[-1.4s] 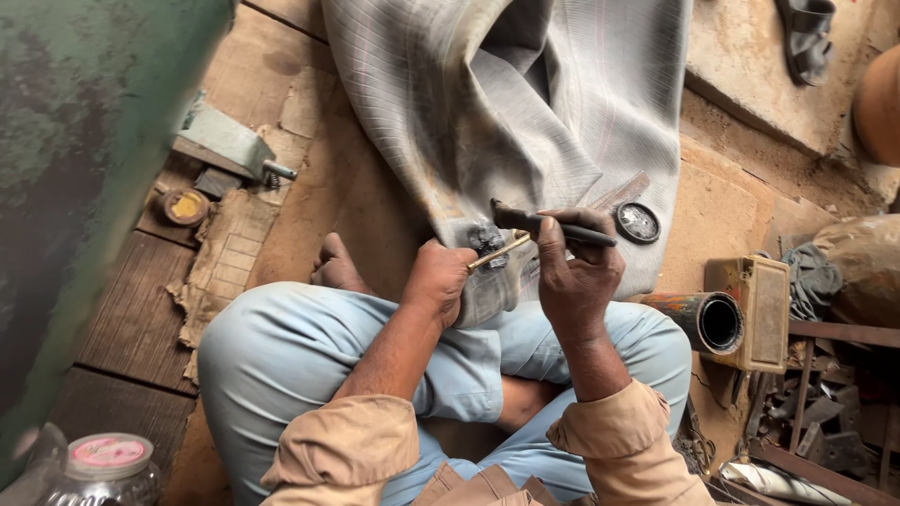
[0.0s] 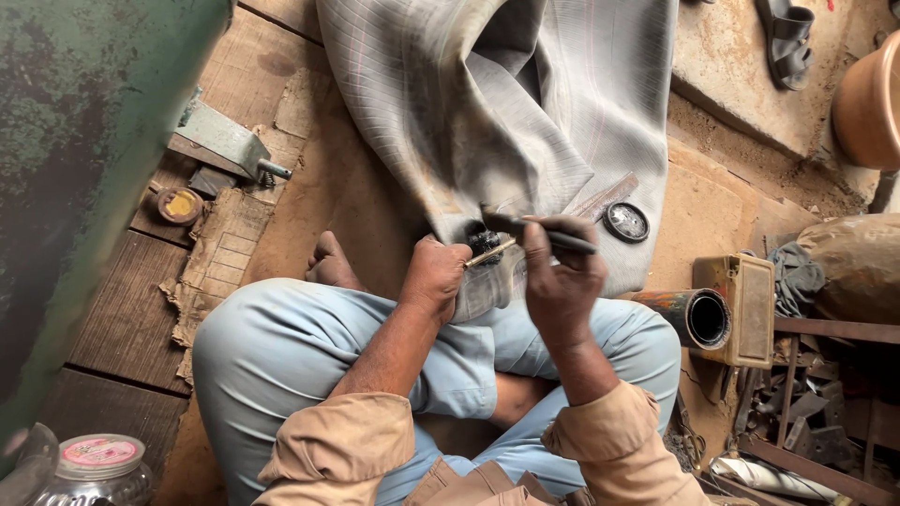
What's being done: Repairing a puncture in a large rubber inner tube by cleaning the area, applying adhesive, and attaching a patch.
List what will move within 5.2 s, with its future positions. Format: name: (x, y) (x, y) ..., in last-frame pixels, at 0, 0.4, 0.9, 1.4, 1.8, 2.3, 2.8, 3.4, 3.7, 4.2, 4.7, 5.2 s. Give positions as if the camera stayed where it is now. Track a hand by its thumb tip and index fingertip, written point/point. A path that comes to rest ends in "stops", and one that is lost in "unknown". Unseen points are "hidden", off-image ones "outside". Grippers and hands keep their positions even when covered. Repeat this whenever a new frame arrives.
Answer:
black-handled brush: (539, 232) (520, 240) (556, 207) (551, 212) (539, 214) (547, 210) (545, 210) (589, 220) (558, 203) (523, 197) (573, 174) (818, 345)
large grey rubber inner tube: (506, 126) (506, 125) (502, 124) (507, 126) (508, 125) (507, 124) (504, 122) (501, 124) (506, 123) (512, 120) (511, 120) (517, 154)
left hand: (472, 253)/(483, 236) (473, 251)/(481, 236) (471, 250)/(479, 235) (473, 252)/(481, 238) (472, 251)/(479, 238) (472, 250)/(478, 243) (471, 249)/(478, 238) (480, 255)/(475, 227) (482, 257)/(483, 237) (476, 254)/(474, 237) (478, 254)/(481, 232) (453, 238)/(447, 232)
right hand: (531, 229)/(539, 223) (515, 238)/(523, 229) (588, 205)/(582, 209) (580, 209)/(573, 204) (562, 205)/(557, 204) (567, 201)/(563, 200) (565, 204)/(560, 201) (598, 223)/(600, 210) (555, 205)/(552, 195) (523, 197)/(524, 197) (570, 174)/(572, 163) (829, 340)/(840, 342)

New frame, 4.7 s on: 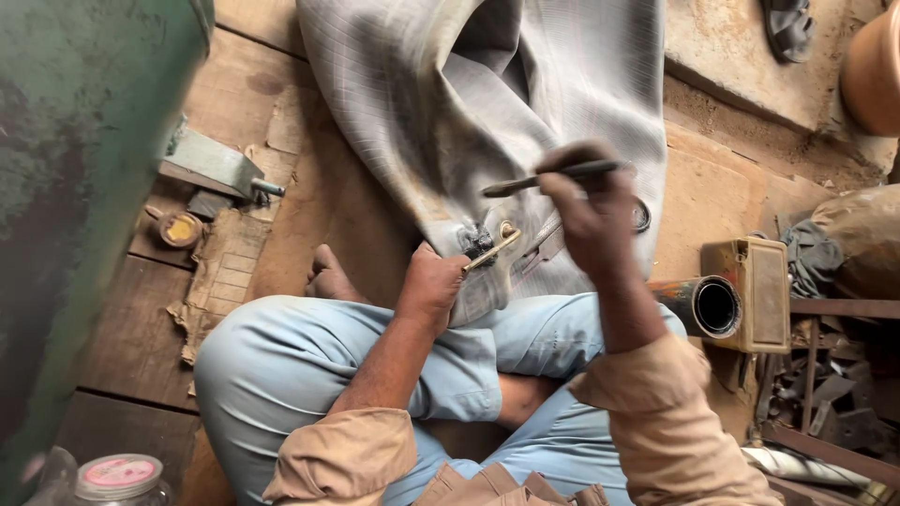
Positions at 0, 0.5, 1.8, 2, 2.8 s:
black-handled brush: (551, 177) (828, 332) (806, 365) (804, 363) (682, 223)
large grey rubber inner tube: (492, 124) (503, 157) (545, 154) (534, 155) (525, 133)
left hand: (469, 261)/(471, 238) (443, 246)/(438, 240) (447, 224)/(450, 224) (444, 223)/(445, 223) (452, 223)/(464, 224)
right hand: (548, 177)/(550, 166) (839, 327)/(852, 328) (845, 381)/(831, 376) (845, 383)/(830, 377) (727, 234)/(716, 228)

